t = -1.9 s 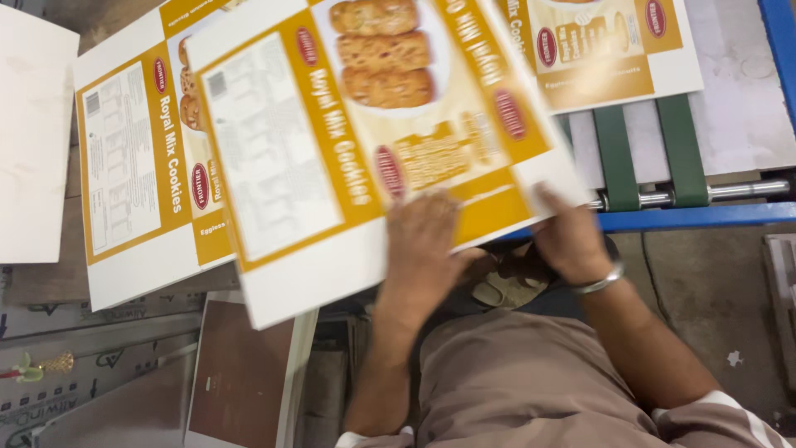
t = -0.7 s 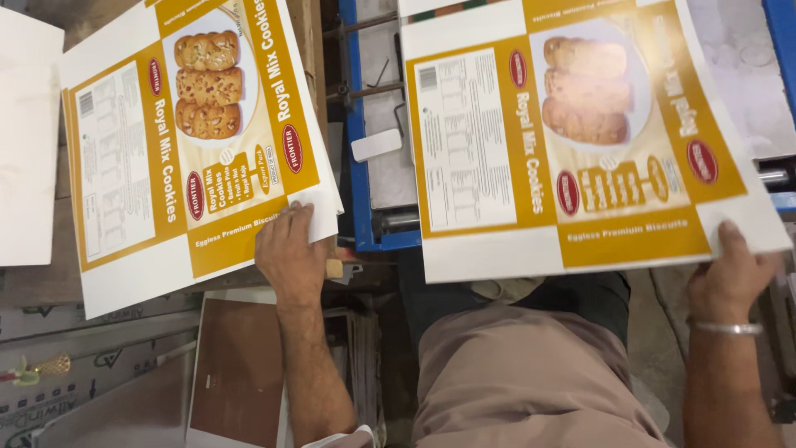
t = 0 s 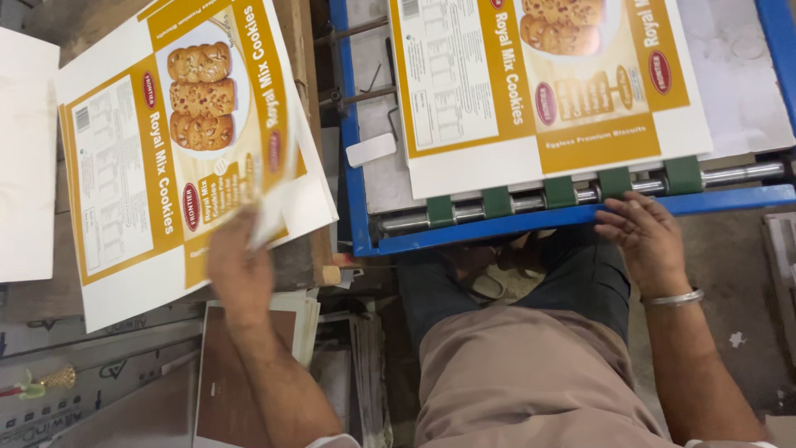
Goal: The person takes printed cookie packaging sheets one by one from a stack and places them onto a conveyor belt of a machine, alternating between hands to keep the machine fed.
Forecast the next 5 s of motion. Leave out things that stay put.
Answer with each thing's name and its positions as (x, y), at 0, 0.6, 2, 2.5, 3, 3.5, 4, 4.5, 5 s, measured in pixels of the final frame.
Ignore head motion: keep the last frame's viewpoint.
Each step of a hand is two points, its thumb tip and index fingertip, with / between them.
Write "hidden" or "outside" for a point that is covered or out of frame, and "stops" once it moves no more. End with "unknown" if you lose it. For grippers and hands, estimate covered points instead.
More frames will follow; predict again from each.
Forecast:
yellow and white cookie packaging sheet: (189, 143) (363, 122) (555, 85) (510, 52) (510, 52) (510, 52) hidden hidden hidden
yellow and white cookie packaging sheet: hidden (170, 139) (170, 139) (143, 156) (312, 137) (553, 74) (548, 147) (545, 103) (536, 32)
left hand: (266, 236)/(259, 210) (456, 255)/(433, 211) (320, 226)/(305, 202) (245, 225)/(233, 202) (475, 266)/(453, 220) (315, 224)/(296, 198) (298, 228)/(274, 206) (306, 240)/(286, 215) (297, 247)/(283, 215)
right hand: (635, 201)/(627, 193) (543, 192)/(543, 165) (696, 173)/(713, 152) (622, 201)/(610, 194) (513, 200)/(507, 172) (709, 159)/(705, 141) (699, 257)/(722, 228) (690, 186)/(709, 164) (648, 196)/(638, 189)

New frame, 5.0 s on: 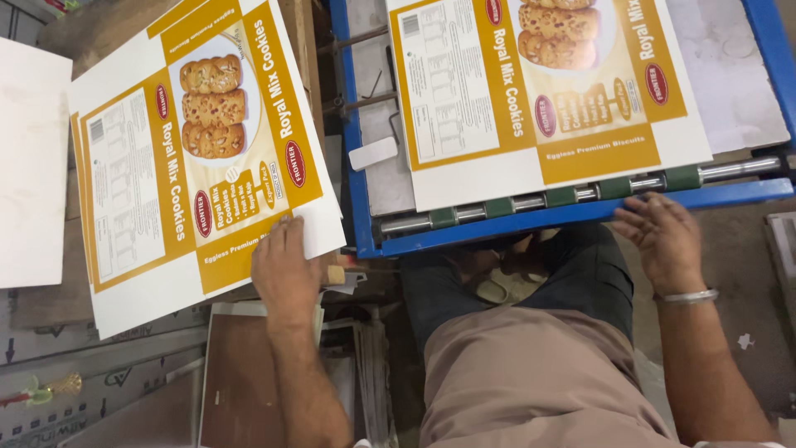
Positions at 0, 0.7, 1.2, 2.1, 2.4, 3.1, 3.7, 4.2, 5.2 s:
yellow and white cookie packaging sheet: (201, 147) (354, 120) (575, 77) (558, 100) (550, 75) (555, 37) (555, 37) hidden hidden
yellow and white cookie packaging sheet: hidden (178, 144) (178, 144) (178, 144) (178, 144) (342, 126) (570, 85) (560, 147) (506, 62)
yellow and white cookie packaging sheet: hidden hidden hidden hidden hidden (183, 142) (183, 142) (183, 142) (147, 175)
left hand: (310, 251)/(297, 219) (466, 258)/(443, 212) (319, 222)/(299, 200) (315, 231)/(301, 209) (319, 236)/(303, 209) (481, 254)/(464, 208) (309, 223)/(298, 201) (311, 224)/(298, 207) (297, 217)/(285, 193)
right hand: (654, 200)/(644, 194) (528, 192)/(524, 173) (710, 166)/(735, 140) (691, 183)/(706, 163) (665, 183)/(656, 174) (504, 209)/(495, 187) (711, 169)/(737, 146) (706, 258)/(727, 231) (561, 217)/(549, 206)

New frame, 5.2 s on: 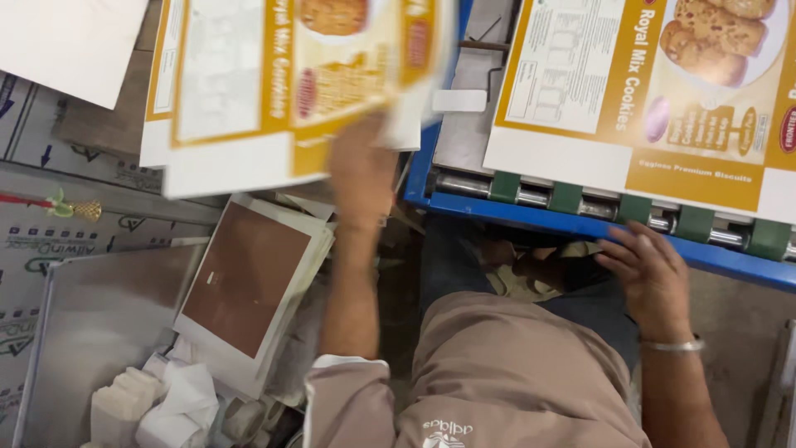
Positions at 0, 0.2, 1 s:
yellow and white cookie packaging sheet: (305, 37) (417, 57) (717, 104)
left hand: (384, 146)/(382, 117) (515, 211)/(516, 173) (393, 154)/(386, 125)
right hand: (643, 239)/(631, 224) (570, 216)/(558, 192) outside

